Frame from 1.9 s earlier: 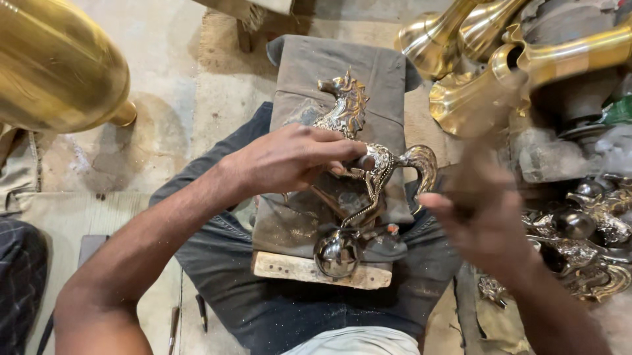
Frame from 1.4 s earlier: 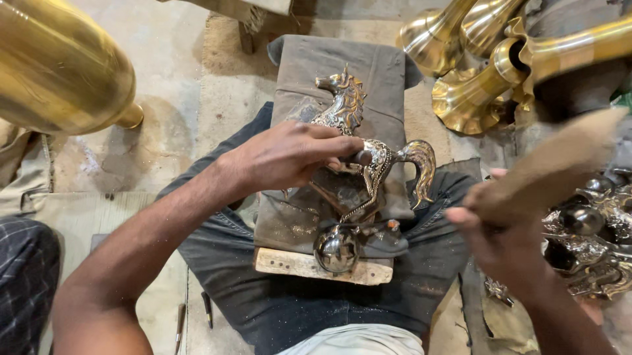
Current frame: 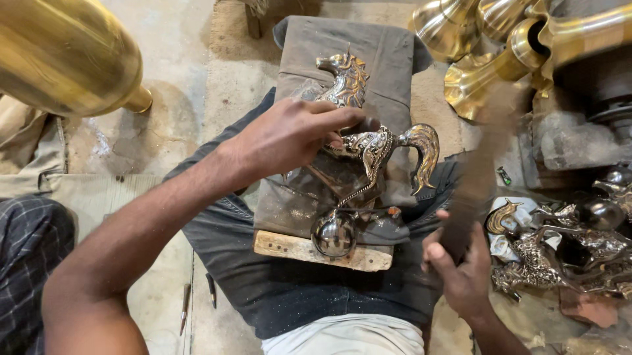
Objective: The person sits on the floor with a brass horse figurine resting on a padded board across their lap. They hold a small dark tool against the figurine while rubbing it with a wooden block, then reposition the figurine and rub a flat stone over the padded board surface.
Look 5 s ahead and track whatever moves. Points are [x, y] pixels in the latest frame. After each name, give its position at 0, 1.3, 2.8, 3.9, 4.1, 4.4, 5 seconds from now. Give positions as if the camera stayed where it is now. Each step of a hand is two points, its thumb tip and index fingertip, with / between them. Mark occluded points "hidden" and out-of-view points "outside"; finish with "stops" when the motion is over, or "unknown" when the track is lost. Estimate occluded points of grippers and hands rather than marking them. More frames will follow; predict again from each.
small dark chisel: [361, 126] [362, 148] [352, 144] [357, 138] [360, 138] [360, 137] [356, 133]
wooden striking stick: [482, 173] [476, 200] [416, 190] [512, 194] [466, 182] [528, 202] [438, 169]
left hand: [328, 136]/[364, 115] [312, 149]/[358, 136] [315, 143]/[357, 132] [309, 137]/[358, 126] [308, 137]/[357, 126] [314, 135]/[358, 123] [318, 134]/[353, 120]
right hand: [433, 245]/[441, 222] [428, 260]/[446, 236] [434, 249]/[444, 228] [444, 247]/[453, 224] [430, 246]/[445, 234] [439, 247]/[454, 224] [439, 235]/[455, 215]

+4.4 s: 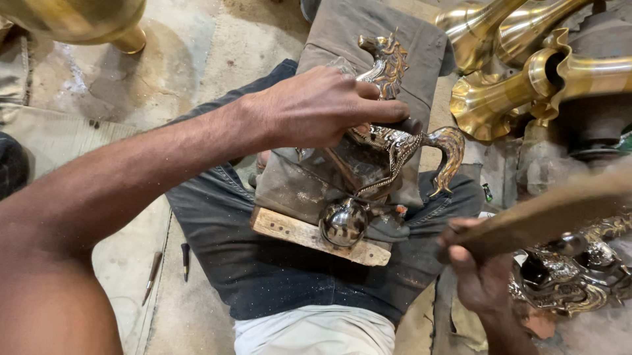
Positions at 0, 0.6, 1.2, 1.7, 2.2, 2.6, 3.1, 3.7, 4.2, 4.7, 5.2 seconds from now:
small dark chisel: [401, 125] [400, 120] [397, 117] [397, 112] [395, 108] [393, 102] [385, 104] [449, 147] stops
wooden striking stick: [548, 215] [458, 172] [558, 172] [560, 177] [557, 165] [479, 158] [477, 152] [552, 161] [508, 161] [524, 161] [606, 151]
left hand: [350, 115]/[404, 110] [357, 115]/[401, 106] [358, 116]/[401, 101] [352, 113]/[399, 99] [355, 108]/[400, 96] [350, 107]/[393, 92] [342, 101]/[393, 92] [417, 161]/[466, 137] [408, 154]/[466, 131] [406, 153]/[462, 136] [414, 154]/[464, 133]
right hand: [453, 246]/[467, 227] [449, 235]/[465, 219] [470, 233]/[482, 215] [467, 229]/[479, 208] [470, 229]/[482, 204] [460, 226]/[473, 205] [461, 229]/[474, 214] [507, 197]/[536, 177] [541, 177]/[561, 171] [551, 172]/[575, 157] [543, 166]/[570, 157]

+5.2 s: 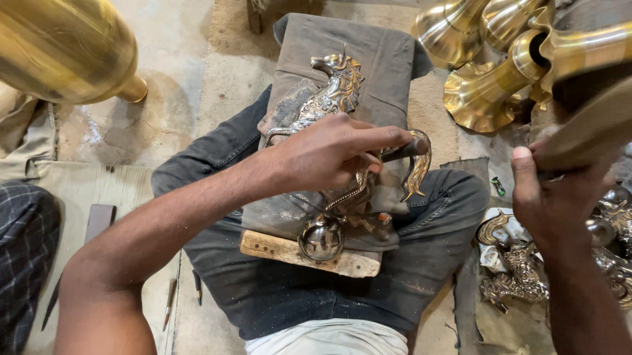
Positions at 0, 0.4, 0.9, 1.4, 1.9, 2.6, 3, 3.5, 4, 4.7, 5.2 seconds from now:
small dark chisel: [404, 151] [401, 148] [397, 145] [387, 144] [373, 141] [372, 139] [368, 142] [385, 138] [389, 136] [381, 135] [378, 135]
wooden striking stick: [585, 133] [575, 112] [554, 114] [481, 136] [515, 112] [481, 126] [456, 142] [497, 123] [573, 98] [462, 124] [488, 114]
left hand: [372, 163]/[413, 137] [373, 161]/[411, 135] [363, 157]/[406, 132] [365, 156]/[402, 128] [351, 152]/[385, 137] [352, 152]/[380, 125] [356, 154]/[382, 128] [360, 152]/[388, 120] [353, 152]/[387, 122] [350, 149]/[383, 122] [349, 146]/[381, 118]
right hand: [523, 157]/[547, 144] [531, 146]/[553, 140] [529, 137]/[570, 109] [535, 136]/[549, 107] [538, 124]/[560, 86] [535, 133]/[556, 96] [524, 138]/[529, 107] [501, 135]/[525, 107] [496, 134]/[525, 112] [492, 122]/[524, 96] [504, 119]/[524, 89]

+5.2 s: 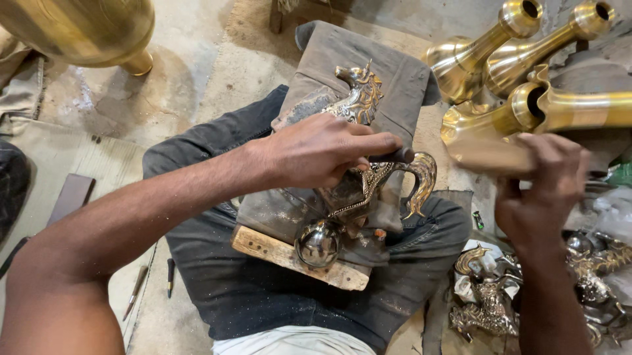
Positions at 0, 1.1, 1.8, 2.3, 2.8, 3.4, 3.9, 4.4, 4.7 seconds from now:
small dark chisel: [394, 157] [384, 150] [379, 145] [377, 142] [374, 141] [373, 139] [376, 143] stops
wooden striking stick: [494, 156] [562, 128] [532, 128] [463, 145] [509, 128] [448, 158] [490, 156] [490, 157] [434, 160]
left hand: [363, 163]/[401, 142] [353, 158]/[390, 139] [351, 154]/[387, 132] [345, 152]/[382, 131] [344, 148]/[377, 132] [344, 143]/[382, 128] stops
right hand: [506, 163]/[531, 139] [497, 150]/[522, 131] [504, 139]/[536, 108] [511, 143]/[519, 116] [504, 146]/[519, 124] [477, 174]/[494, 145] [458, 181]/[489, 156] [459, 167]/[499, 147] [464, 161]/[492, 137]

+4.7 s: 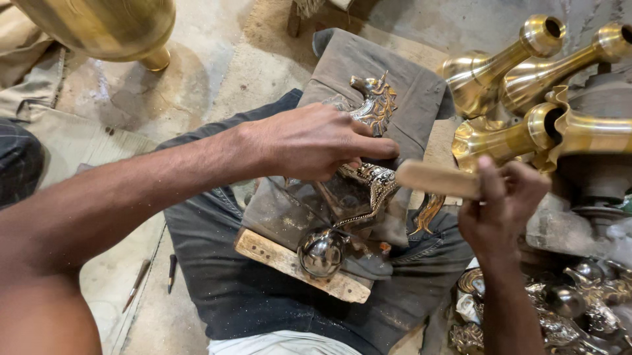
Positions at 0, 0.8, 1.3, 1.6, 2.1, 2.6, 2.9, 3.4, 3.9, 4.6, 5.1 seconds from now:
small dark chisel: [383, 163] [381, 159] [382, 152] [380, 144] [378, 135] [375, 126] [376, 125] [373, 119] [369, 115] [365, 109] [360, 105]
wooden striking stick: [442, 179] [441, 170] [465, 144] [522, 133] [479, 122] [442, 142] [467, 127] [469, 112] [478, 108] [441, 110] [424, 106]
left hand: [354, 159]/[396, 150] [347, 156]/[396, 148] [348, 153]/[393, 141] [352, 148]/[393, 133] [351, 143]/[391, 125] [352, 138]/[384, 119] [354, 134]/[387, 116] [351, 133]/[379, 111] [350, 134]/[380, 105] [344, 130]/[375, 98] [343, 128]/[375, 91]
right hand: [473, 182]/[504, 161] [466, 171]/[485, 148] [460, 158]/[492, 134] [460, 157]/[498, 133] [455, 154]/[490, 134] [462, 151]/[478, 135] [458, 149]/[482, 132] [458, 143]/[481, 129] [455, 141]/[485, 127] [458, 140]/[479, 119] [459, 129]/[470, 110]

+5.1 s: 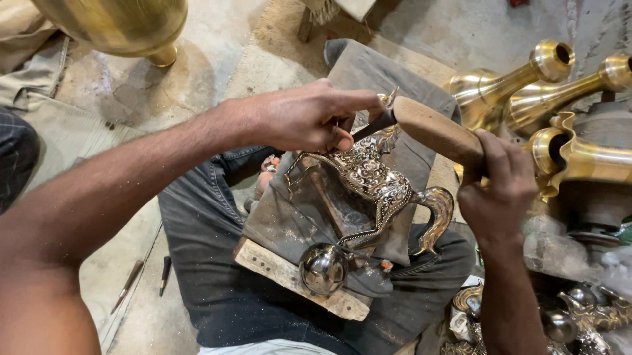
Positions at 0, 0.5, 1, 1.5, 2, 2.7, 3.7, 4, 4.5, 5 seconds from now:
engraved brass horse figurine: [367, 178] [367, 178] [367, 178] [367, 178] [368, 179] [396, 204] [401, 198] stops
small dark chisel: [374, 125] [367, 123] [320, 86] [263, 117] [289, 142] [325, 208] [379, 112] [390, 118] [391, 117] [395, 122]
wooden striking stick: [441, 133] [432, 125] [490, 148] [386, 301] [386, 301] hidden hidden [478, 222] [562, 93] [533, 53]
left hand: [355, 147]/[391, 113] [354, 145]/[382, 113] [313, 110]/[331, 76] [262, 132]/[261, 134] [303, 175]/[289, 167] [348, 240]/[325, 229] [377, 135]/[386, 125] [384, 156]/[402, 122] [386, 153]/[404, 118] [387, 159]/[408, 121]
right hand: [468, 153]/[483, 136] [461, 154]/[494, 132] [460, 194]/[477, 178] [445, 246]/[437, 239] [435, 218]/[430, 202] [460, 220]/[446, 206] [391, 264]/[386, 258] [464, 247]/[470, 241] [539, 178]/[558, 153] [548, 139]/[557, 109]

